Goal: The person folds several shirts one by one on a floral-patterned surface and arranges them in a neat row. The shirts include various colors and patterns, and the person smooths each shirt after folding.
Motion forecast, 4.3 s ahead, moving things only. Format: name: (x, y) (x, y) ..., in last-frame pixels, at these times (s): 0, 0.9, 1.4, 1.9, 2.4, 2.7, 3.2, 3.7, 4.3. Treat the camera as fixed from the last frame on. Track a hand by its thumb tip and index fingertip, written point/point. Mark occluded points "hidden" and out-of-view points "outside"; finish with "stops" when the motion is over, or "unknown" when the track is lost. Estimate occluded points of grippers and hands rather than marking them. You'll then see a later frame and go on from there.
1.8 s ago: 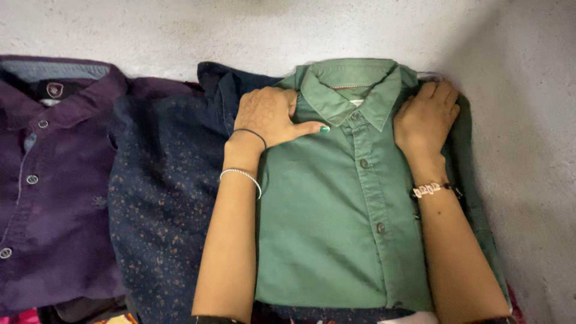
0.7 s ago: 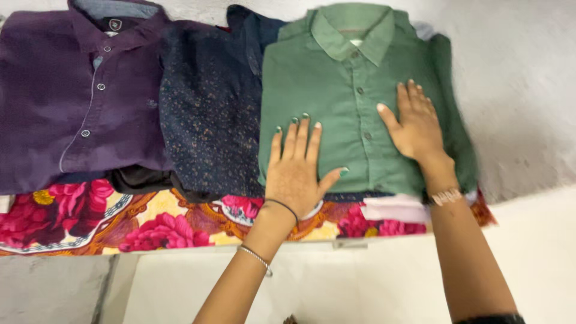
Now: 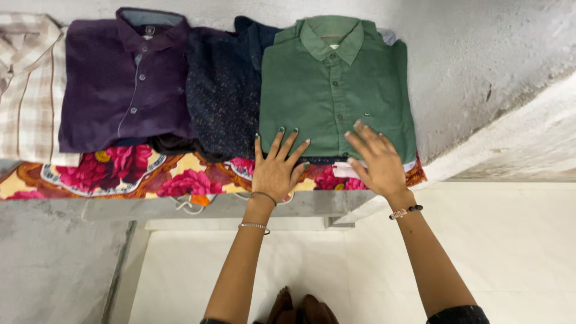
left hand: (306, 165)/(307, 140) (292, 269)/(276, 238) outside outside outside outside outside outside outside
right hand: (354, 155)/(357, 128) (297, 265)/(298, 237) outside outside outside outside outside outside outside

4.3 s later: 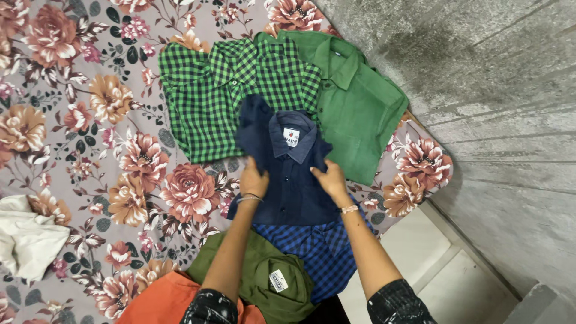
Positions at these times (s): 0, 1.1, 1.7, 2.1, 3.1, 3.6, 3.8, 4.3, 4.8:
solid navy blue shirt: (284, 171) (349, 272) outside outside outside outside outside outside hidden
left hand: (267, 171)/(249, 155) (341, 293)/(340, 272) outside outside outside outside outside outside outside
right hand: (312, 168)/(322, 157) (361, 281)/(349, 259) outside outside outside outside outside unknown

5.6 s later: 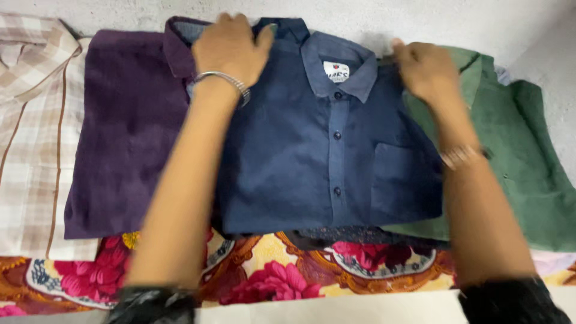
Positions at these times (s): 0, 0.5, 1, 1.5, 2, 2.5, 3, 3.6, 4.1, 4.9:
solid navy blue shirt: (328, 144) (344, 163) (336, 177) (347, 175) (355, 184) (358, 185) (356, 185) (349, 191) (325, 153) (313, 153)
left hand: (274, 25)/(247, 33) (279, 42)/(256, 46) (250, 60)/(229, 60) (256, 30)/(253, 33) (285, 67)/(266, 65) (320, 98)/(305, 95) (302, 80)/(293, 80) (291, 85)/(280, 88) (277, 64)/(274, 59) (264, 144)/(262, 116)
right hand: (395, 40)/(405, 61) (428, 19)/(428, 58) (383, 59)/(379, 68) (420, 70)/(413, 64) (414, 80)/(416, 75) (380, 92)/(385, 91) (367, 96)/(368, 85) (338, 119)/(332, 93) (326, 83)/(322, 65) (371, 124)/(378, 111)

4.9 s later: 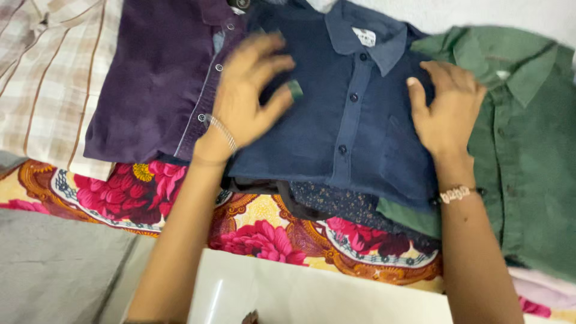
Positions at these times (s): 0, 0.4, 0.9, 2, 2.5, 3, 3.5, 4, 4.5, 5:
purple button-up shirt: (162, 81) (162, 81) (162, 81) (162, 81) (190, 110) (102, 99) outside stops
beige and white plaid shirt: (49, 81) (49, 81) (49, 81) (49, 81) (49, 81) (49, 81) (49, 81) (150, 173) (182, 155) (132, 151)
left hand: (290, 100)/(289, 69) (223, 175)/(252, 151) (215, 183)/(232, 165) (152, 112)/(152, 131) (197, 53)/(182, 22) (215, 63)/(216, 40) (238, 94)/(230, 75) (123, 115)/(107, 92) (169, 92)/(153, 61) (137, 174)/(113, 145)
right hand: (410, 83)/(421, 68) (363, 123)/(367, 98) (312, 215)/(293, 190) (203, 90)/(205, 78) (237, 39)/(234, 34) (230, 80)/(229, 47) (226, 101)/(220, 71) (159, 114)/(150, 86) (192, 99)/(186, 68) (181, 99)/(178, 64)

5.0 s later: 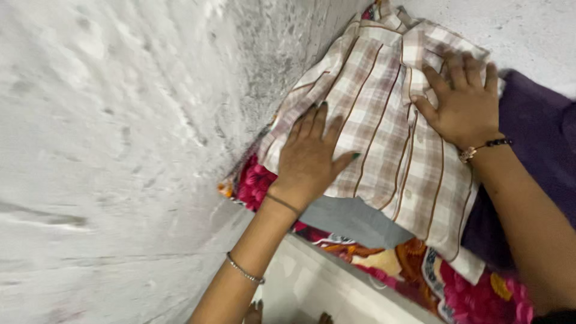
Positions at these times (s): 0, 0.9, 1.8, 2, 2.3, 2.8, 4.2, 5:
beige and white plaid shirt: (383, 135) (362, 129) (350, 129) (351, 128) (341, 134) (336, 141) (300, 120) (300, 120)
left hand: (358, 155)/(341, 114) (298, 229)/(308, 174) (274, 223)/(293, 196) (286, 193)/(289, 184) (277, 208)/(283, 199) (245, 231)/(267, 222) (357, 244)/(374, 220) (362, 218)/(370, 204)
right hand: (412, 97)/(426, 62) (334, 250)/(345, 206) (344, 238)/(352, 218) (345, 238)/(351, 219) (344, 252)/(341, 229) (333, 269)/(336, 242) (405, 280)/(411, 263) (473, 313)/(486, 298)

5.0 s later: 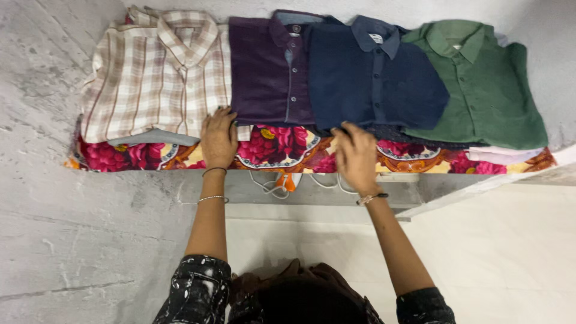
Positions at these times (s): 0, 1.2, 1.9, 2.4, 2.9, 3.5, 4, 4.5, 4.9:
solid navy blue shirt: (375, 76) (360, 74) (349, 84) (311, 103) stops
left hand: (233, 125)/(234, 113) (327, 132)/(332, 106) (327, 136)/(333, 112) (325, 142)/(329, 119) (362, 146)/(359, 126) (372, 129)/(362, 111) (374, 141)/(372, 117) (364, 196)/(346, 171) (333, 268)/(311, 244)
right hand: (338, 147)/(335, 130) (436, 93)/(444, 80) (435, 112)/(441, 97) (452, 130)/(456, 118) (407, 137)/(409, 116) (387, 109)/(396, 89) (395, 151)/(402, 129) (372, 179)/(372, 158) (342, 261)/(343, 234)

